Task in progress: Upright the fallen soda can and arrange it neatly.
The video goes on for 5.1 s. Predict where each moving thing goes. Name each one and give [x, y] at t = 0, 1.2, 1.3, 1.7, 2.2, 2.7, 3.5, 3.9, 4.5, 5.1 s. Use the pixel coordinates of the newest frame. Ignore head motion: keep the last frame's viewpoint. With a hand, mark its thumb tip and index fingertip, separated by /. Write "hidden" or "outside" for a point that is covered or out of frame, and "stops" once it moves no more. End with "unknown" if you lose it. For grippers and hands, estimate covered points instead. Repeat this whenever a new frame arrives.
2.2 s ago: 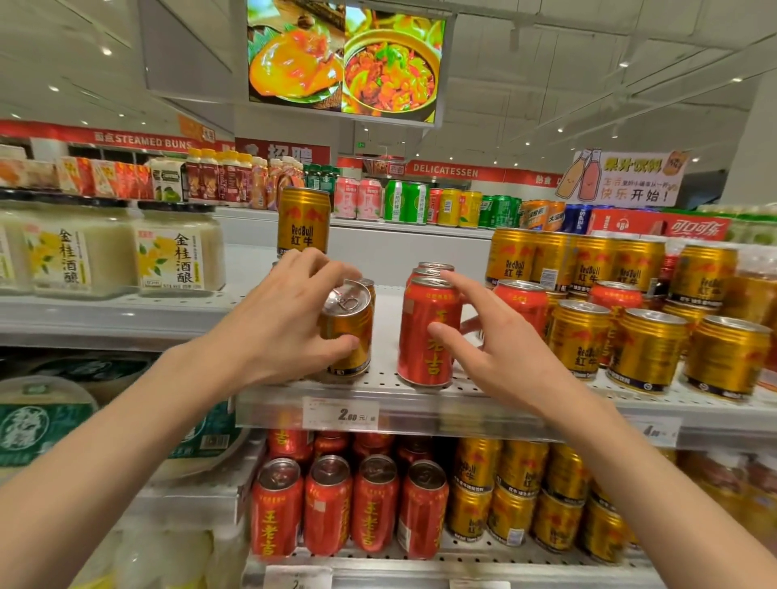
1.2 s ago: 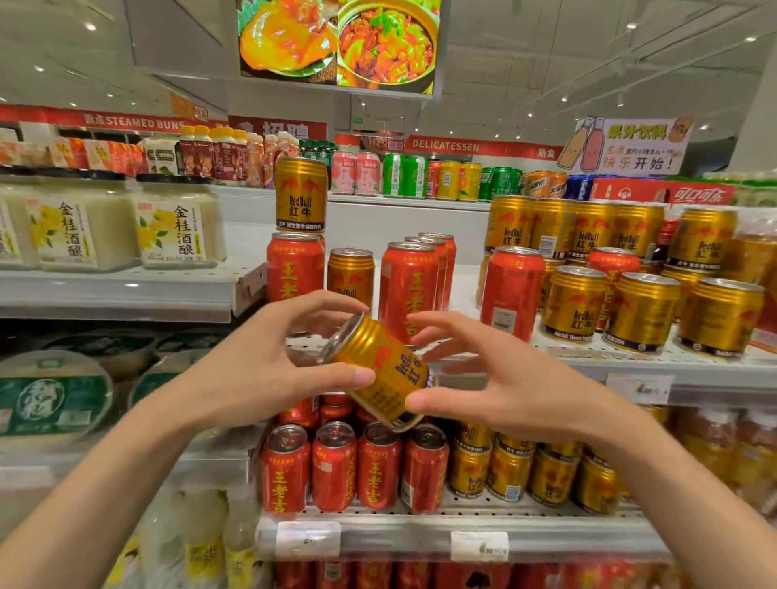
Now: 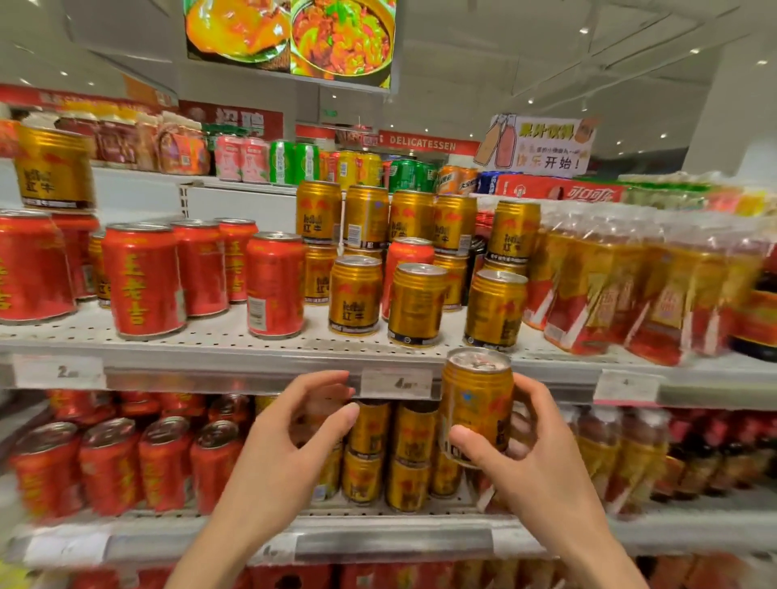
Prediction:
gold Red Bull can: [475, 407] [489, 313] stops
red Wanglaoji can: [406, 262] [406, 262] [406, 262] [399, 262] [416, 245] [435, 206] [331, 314] [308, 331] [126, 430] outside
left hand: [354, 412]/[354, 379] [370, 341]/[360, 293] [372, 338]/[361, 287] [370, 308]/[360, 252] [367, 310]/[360, 255] [393, 265]/[364, 219] [359, 335]/[329, 281] [337, 352]/[308, 303] [122, 462]/[125, 407] outside
right hand: [451, 436]/[491, 372] [486, 313]/[528, 262] [488, 288]/[504, 262] [398, 251]/[424, 241] [406, 215]/[436, 218] [461, 160]/[487, 177] [396, 330]/[409, 270] [394, 320]/[409, 256] [302, 454]/[309, 435] [196, 442]/[207, 423]

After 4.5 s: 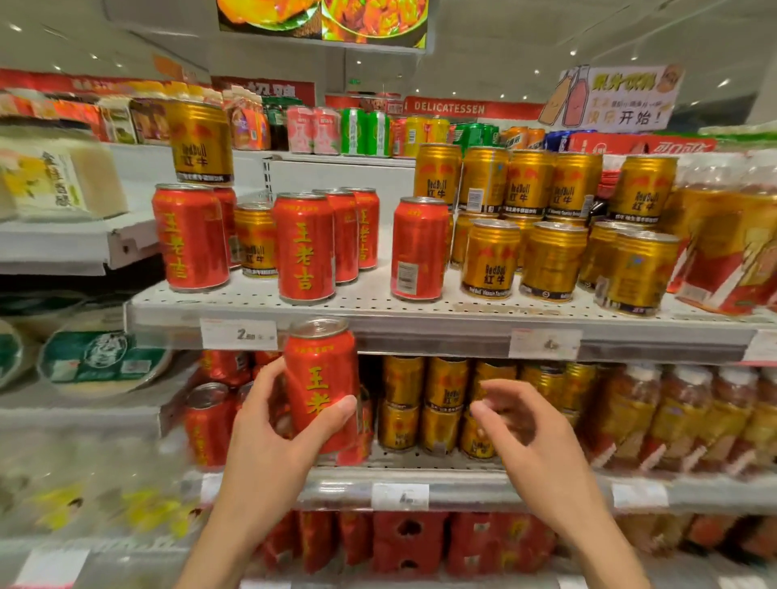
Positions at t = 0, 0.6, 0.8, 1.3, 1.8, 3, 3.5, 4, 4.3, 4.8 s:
red Wanglaoji can: [322, 385] [198, 352] [194, 279] [223, 248] [223, 250] [175, 250] [186, 252] [236, 247] [245, 244] [262, 237]
red Wanglaoji can: [305, 248] [305, 248] [305, 248] [305, 248] [330, 252] [326, 247] stops
gold Red Bull can: [256, 239] [256, 239] [256, 239] hidden hidden [257, 235] [252, 204] [318, 268] [336, 283] [335, 299]
left hand: [354, 410]/[322, 364] [227, 375]/[201, 331] [219, 303]/[194, 257] [244, 264]/[192, 206] [241, 264]/[189, 204] [196, 264]/[141, 200] [201, 267]/[151, 205] [249, 258]/[196, 193] [256, 271]/[210, 187] [263, 261]/[229, 192]
right hand: [475, 408]/[478, 391] [383, 396]/[388, 379] [379, 361]/[384, 343] [286, 248]/[315, 184] [307, 253]/[331, 191] [249, 244]/[268, 215] [240, 196]/[269, 160] [312, 252]/[339, 221] [327, 266]/[354, 235] [324, 278]/[354, 255]

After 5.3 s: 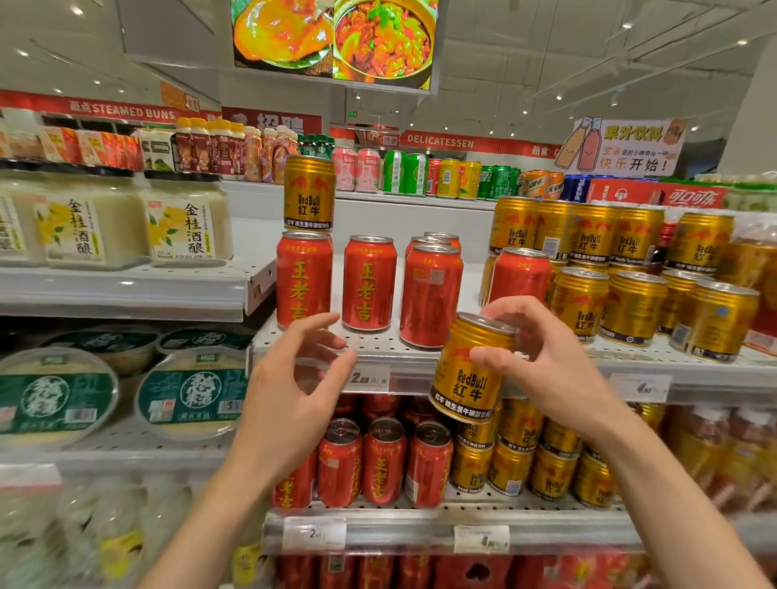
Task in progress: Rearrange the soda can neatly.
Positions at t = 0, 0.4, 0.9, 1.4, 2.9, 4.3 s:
gold Red Bull can: [471, 367] [502, 496] [613, 495] [719, 432] [595, 314] [616, 307]
left hand: [353, 354]/[344, 317] [359, 478]/[358, 449] [498, 481]/[488, 456] [592, 406]/[586, 380] [549, 313]/[518, 244] [542, 290]/[486, 210]
right hand: [470, 351]/[484, 317] [497, 487]/[510, 456] [615, 486]/[627, 454] [744, 429]/[746, 391] [585, 297]/[587, 270] [571, 350]/[563, 350]

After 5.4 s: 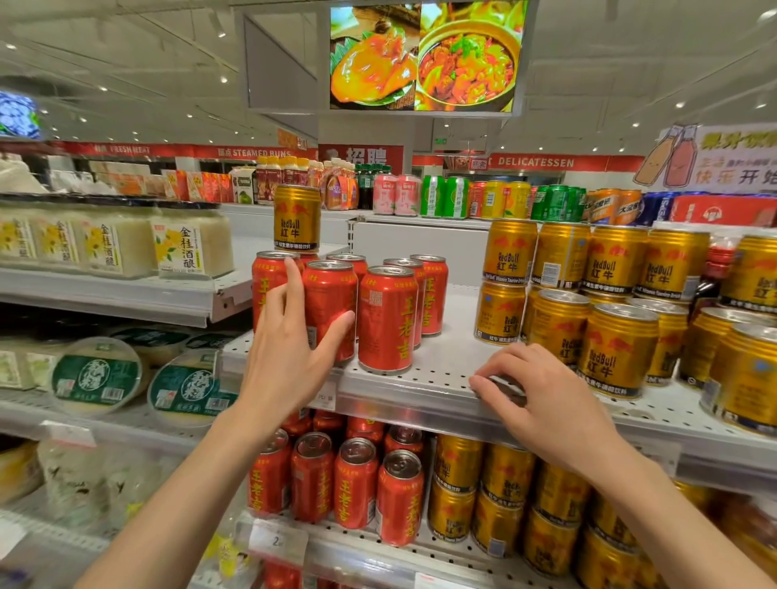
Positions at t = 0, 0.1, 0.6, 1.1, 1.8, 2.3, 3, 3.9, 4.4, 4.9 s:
gold Red Bull can: [296, 217] [296, 217] [296, 217] [296, 217] [295, 217] [294, 210] [337, 236] [695, 375] [675, 378] [684, 372]
left hand: [345, 313]/[282, 251] [339, 322]/[290, 259] [348, 322]/[303, 263] [333, 324]/[306, 266] [303, 189]/[286, 161] [306, 182]/[292, 171] [316, 198]/[320, 183] [573, 395]/[552, 363] [571, 394]/[543, 366] [630, 340]/[618, 315]
right hand: [474, 379]/[474, 380] [474, 380]/[474, 381] [474, 377]/[476, 380] [469, 366]/[470, 369] [368, 271]/[384, 274] [368, 270]/[385, 273] [318, 273]/[353, 220] [679, 410]/[756, 300] [659, 406]/[712, 314] [662, 405]/[712, 322]

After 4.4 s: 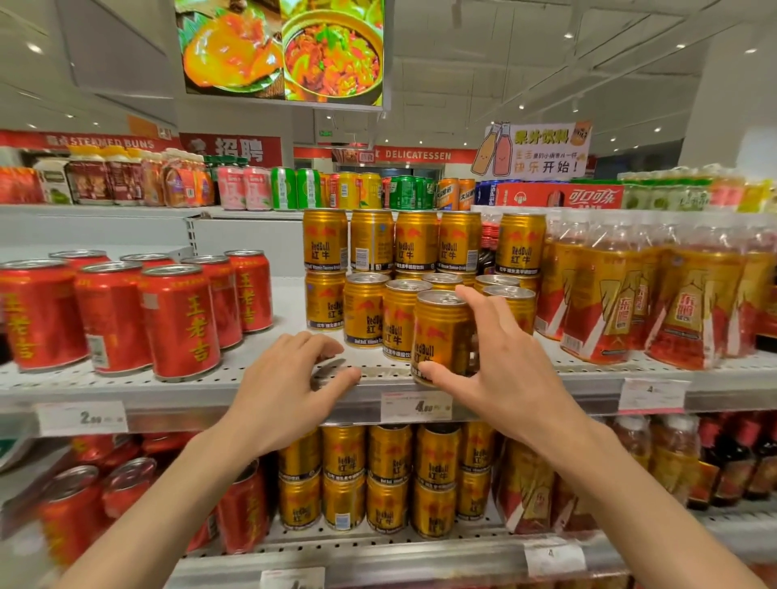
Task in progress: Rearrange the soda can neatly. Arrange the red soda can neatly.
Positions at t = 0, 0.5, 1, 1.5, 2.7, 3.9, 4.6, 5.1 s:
gold Red Bull can: [402, 318] [405, 318] [398, 321] [396, 326] [387, 328] stops
red Wanglaoji can: [115, 318] [115, 318] [115, 318] [115, 318] [115, 318] [115, 318] [87, 318] [88, 316]
gold Red Bull can: [441, 338] [451, 332] [453, 327] [453, 327] [451, 317] stops
left hand: [360, 367]/[346, 346] [406, 311]/[401, 290] [405, 302]/[391, 295] [404, 328]/[387, 278] [251, 509]/[246, 479] outside/[22, 250] outside/[39, 258] outside/[36, 256]
right hand: [419, 364]/[455, 281] [427, 363]/[461, 287] [441, 351]/[463, 289] [458, 346]/[491, 284] [398, 510]/[400, 489] [79, 261]/[122, 243] [38, 280]/[98, 261] [42, 299]/[96, 257]

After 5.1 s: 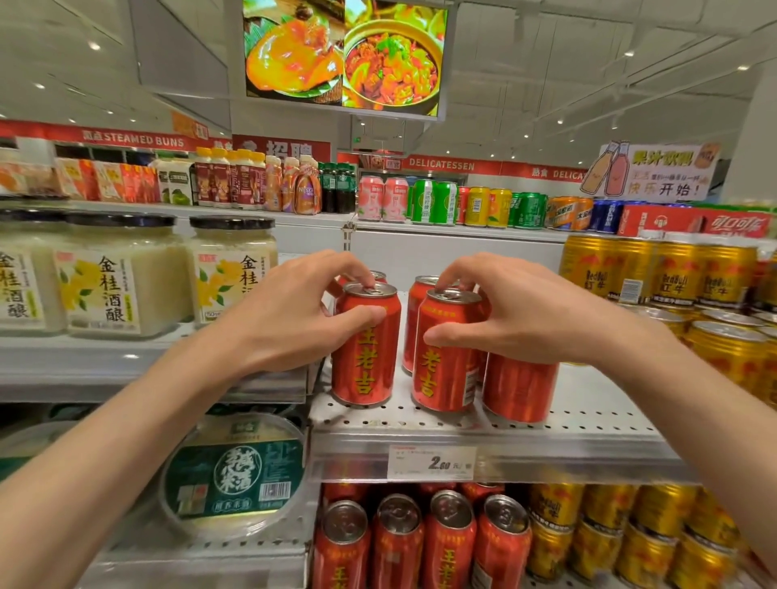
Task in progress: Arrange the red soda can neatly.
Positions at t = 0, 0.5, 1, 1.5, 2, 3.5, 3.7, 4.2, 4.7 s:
red Wanglaoji can: [520, 374] [520, 374] [524, 361] [516, 362] [500, 355] stops
red Wanglaoji can: [447, 351] [431, 350] [441, 352] stops
red Wanglaoji can: [486, 319] [486, 319] [486, 319] [486, 319] hidden [565, 352] [565, 355] [566, 363] [566, 363]
left hand: [389, 304]/[376, 279] [387, 304]/[376, 285] [436, 309]/[417, 261] [463, 327]/[446, 295] [464, 326]/[445, 292] [520, 330]/[501, 297] [517, 330]/[499, 293] [479, 266]/[467, 249] [397, 280]/[380, 276]
right hand: [426, 333]/[432, 283] [430, 334]/[412, 290] [523, 323]/[497, 292] [521, 351]/[511, 301] [485, 348]/[511, 304] [567, 333]/[568, 295] [563, 334]/[552, 289] [506, 307]/[493, 291] [495, 313]/[493, 304]

